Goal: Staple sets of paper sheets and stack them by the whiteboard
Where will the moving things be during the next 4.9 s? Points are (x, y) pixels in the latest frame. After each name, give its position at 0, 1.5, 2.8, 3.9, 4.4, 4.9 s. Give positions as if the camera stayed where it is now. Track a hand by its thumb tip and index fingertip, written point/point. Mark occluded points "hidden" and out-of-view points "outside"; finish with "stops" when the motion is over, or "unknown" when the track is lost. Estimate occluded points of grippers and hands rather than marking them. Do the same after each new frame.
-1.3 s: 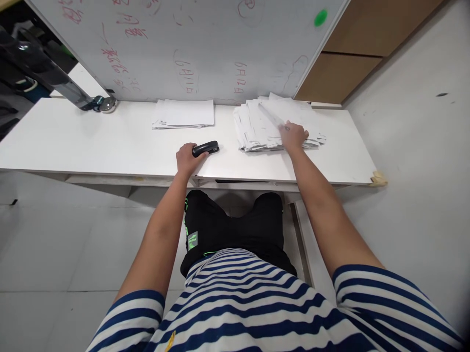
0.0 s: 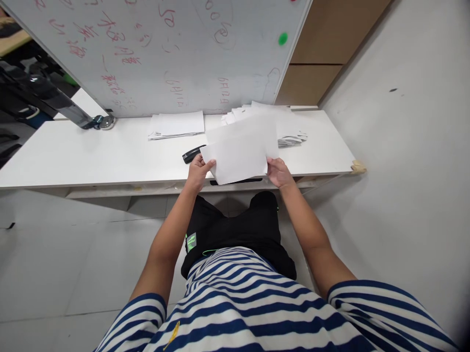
black stapler: (194, 154) (194, 154) (205, 162) (204, 163) (203, 163) (206, 164)
set of blank white sheets: (240, 150) (233, 160) (232, 175) (234, 177) (232, 178) (252, 164)
left hand: (215, 159)/(210, 154) (226, 162)/(221, 160) (206, 164)/(206, 156) (220, 149)/(214, 145) (218, 148)/(212, 146) (195, 156)/(200, 159)
right hand: (266, 157)/(265, 159) (249, 165)/(248, 167) (245, 182)/(246, 184) (245, 182)/(247, 187) (245, 184)/(245, 186) (270, 165)/(270, 165)

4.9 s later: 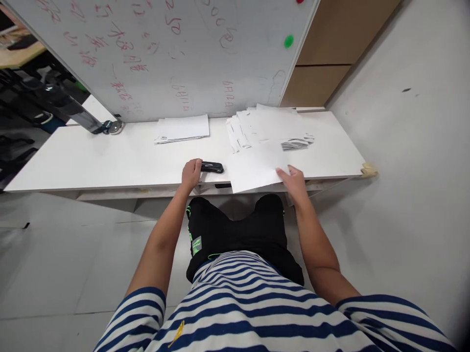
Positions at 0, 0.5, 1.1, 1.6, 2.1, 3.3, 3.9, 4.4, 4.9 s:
black stapler: (211, 167) (209, 166) (207, 165) (208, 164) (208, 163) (205, 160) (206, 160) (203, 161) (200, 162)
set of blank white sheets: (257, 167) (266, 162) (249, 155) (182, 116) (185, 128) stops
set of blank white sheets: hidden hidden hidden hidden hidden (277, 120) (274, 123) (265, 114) (240, 153)
left hand: (199, 159)/(204, 162) (211, 170)/(203, 161) (209, 168)/(202, 161) (209, 167)/(201, 162) (207, 166)/(199, 160) (204, 164)/(196, 158) (204, 163)/(197, 158) (204, 164)/(195, 158) (206, 164)/(217, 162)
right hand: (275, 168)/(275, 168) (285, 170)/(283, 171) (264, 164)/(265, 164) (196, 122)/(200, 123) (200, 131)/(207, 119) (265, 127)/(271, 131) (267, 131)/(272, 130) (270, 123)/(266, 128) (272, 149)/(259, 148)

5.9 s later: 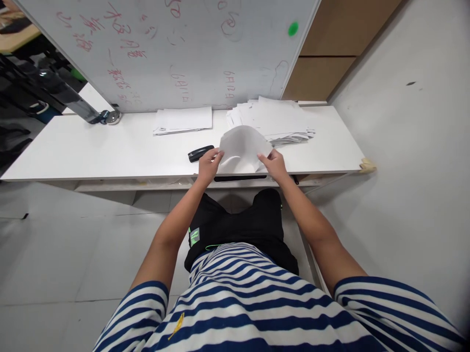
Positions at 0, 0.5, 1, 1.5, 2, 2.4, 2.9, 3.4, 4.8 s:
black stapler: (201, 153) (201, 153) (201, 153) (206, 155) (207, 158) stops
set of blank white sheets: (244, 150) (240, 155) (249, 166) (246, 174) (243, 173) (242, 174) (239, 170) stops
left hand: (224, 152)/(224, 155) (222, 156)/(222, 158) (221, 160)/(222, 157) (210, 158)/(208, 153) (212, 163)/(210, 157) (213, 163)/(209, 157) (212, 163)/(211, 156) (211, 138)/(209, 145) (211, 135)/(209, 138)
right hand: (257, 153)/(258, 151) (255, 161)/(255, 163) (261, 172)/(262, 172) (258, 180)/(259, 179) (254, 178)/(256, 178) (254, 177)/(256, 178) (251, 174)/(251, 173) stops

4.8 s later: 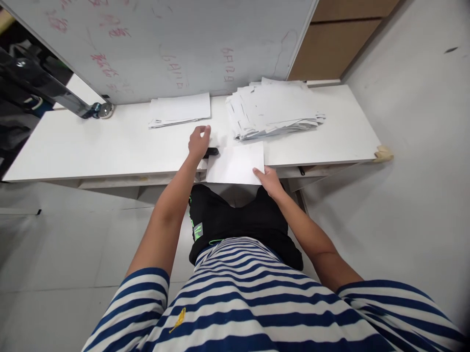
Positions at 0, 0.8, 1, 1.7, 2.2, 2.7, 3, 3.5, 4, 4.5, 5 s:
black stapler: (208, 153) (206, 149) (205, 149) (206, 150) (206, 150) (204, 148) (203, 148) (203, 148) (199, 146) (190, 149) (190, 149)
set of blank white sheets: (236, 162) (254, 148) (251, 148) (160, 82) (175, 109) stops
set of sheets with handwriting: hidden hidden hidden hidden hidden hidden hidden hidden (271, 93) (236, 109) (237, 129)
left hand: (208, 125)/(206, 129) (206, 152)/(201, 145) (206, 152)/(201, 145) (209, 151)/(202, 147) (208, 151)/(202, 147) (206, 151)/(200, 146) (206, 150)/(199, 145) (205, 150)/(199, 145) (201, 147)/(193, 142) (207, 138)/(207, 131) (208, 137)/(206, 149)
right hand: (252, 167)/(251, 167) (275, 153)/(273, 153) (273, 152)/(271, 152) (190, 88)/(191, 90) (190, 109)/(192, 99) (256, 111)/(268, 100) (264, 113)/(271, 109) (266, 108)/(268, 112) (281, 97)/(271, 110) (287, 109)/(265, 107) (274, 131)/(265, 129)

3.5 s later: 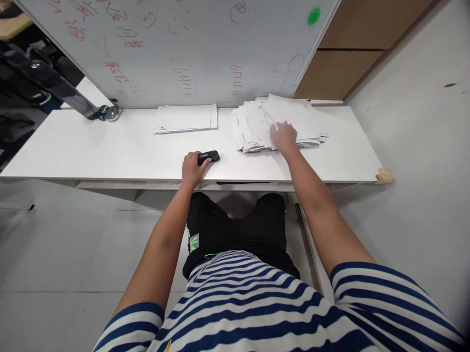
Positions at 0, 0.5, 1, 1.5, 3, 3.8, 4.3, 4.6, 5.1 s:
black stapler: (207, 157) (203, 155) (195, 157) stops
set of sheets with handwriting: hidden (278, 111) (244, 125) (242, 144) (233, 149) (250, 144) (237, 141) (240, 144) (262, 151)
left hand: (209, 159)/(203, 154) (205, 157)/(197, 151) (212, 151)/(212, 143) (213, 149)/(210, 160) (210, 161)/(205, 166) (224, 154)/(219, 153) (214, 150)/(206, 153) (215, 153)/(206, 153) (225, 152)/(218, 148)
right hand: (272, 123)/(273, 126) (288, 116)/(276, 126) (295, 132)/(272, 125) (280, 150)/(270, 145) (286, 99)/(292, 98) (275, 150)/(278, 141) (271, 155)/(270, 158) (274, 156)/(271, 154) (290, 152)/(286, 150)

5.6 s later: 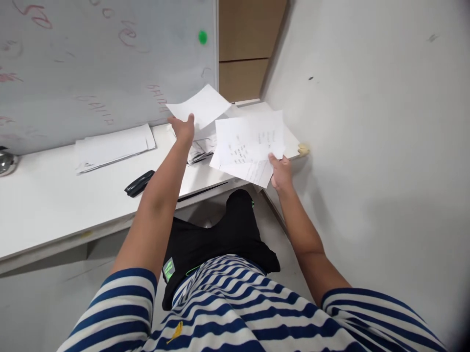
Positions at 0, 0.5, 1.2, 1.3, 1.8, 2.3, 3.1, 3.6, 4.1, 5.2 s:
black stapler: (140, 183) (140, 183) (140, 183) (140, 183) (147, 181) (161, 188) (161, 188) (160, 189) (163, 188) hidden
set of sheets with handwriting: (248, 145) (197, 149) (190, 165) (190, 169) (213, 180) (203, 190) (198, 193) (200, 192) (200, 189) (159, 146)
single white sheet: (200, 108) (185, 136) (185, 136) (185, 136) (185, 136) (185, 136) (185, 136) (185, 136) (185, 136) hidden
left hand: (199, 110)/(185, 109) (179, 164)/(175, 160) (179, 176)/(179, 175) (178, 177)/(180, 177) (157, 182)/(149, 172) (166, 193)/(160, 185) (171, 166)/(164, 164) (180, 170)/(169, 162) (156, 165)/(159, 162) unknown
right hand: (270, 151)/(269, 145) (219, 157)/(219, 145) (207, 164)/(208, 162) (210, 166)/(210, 166) (230, 183)/(230, 183) (220, 194)/(221, 193) (216, 193)/(217, 192) (217, 194)/(220, 194) (217, 191)/(217, 188) (182, 142)/(186, 141)

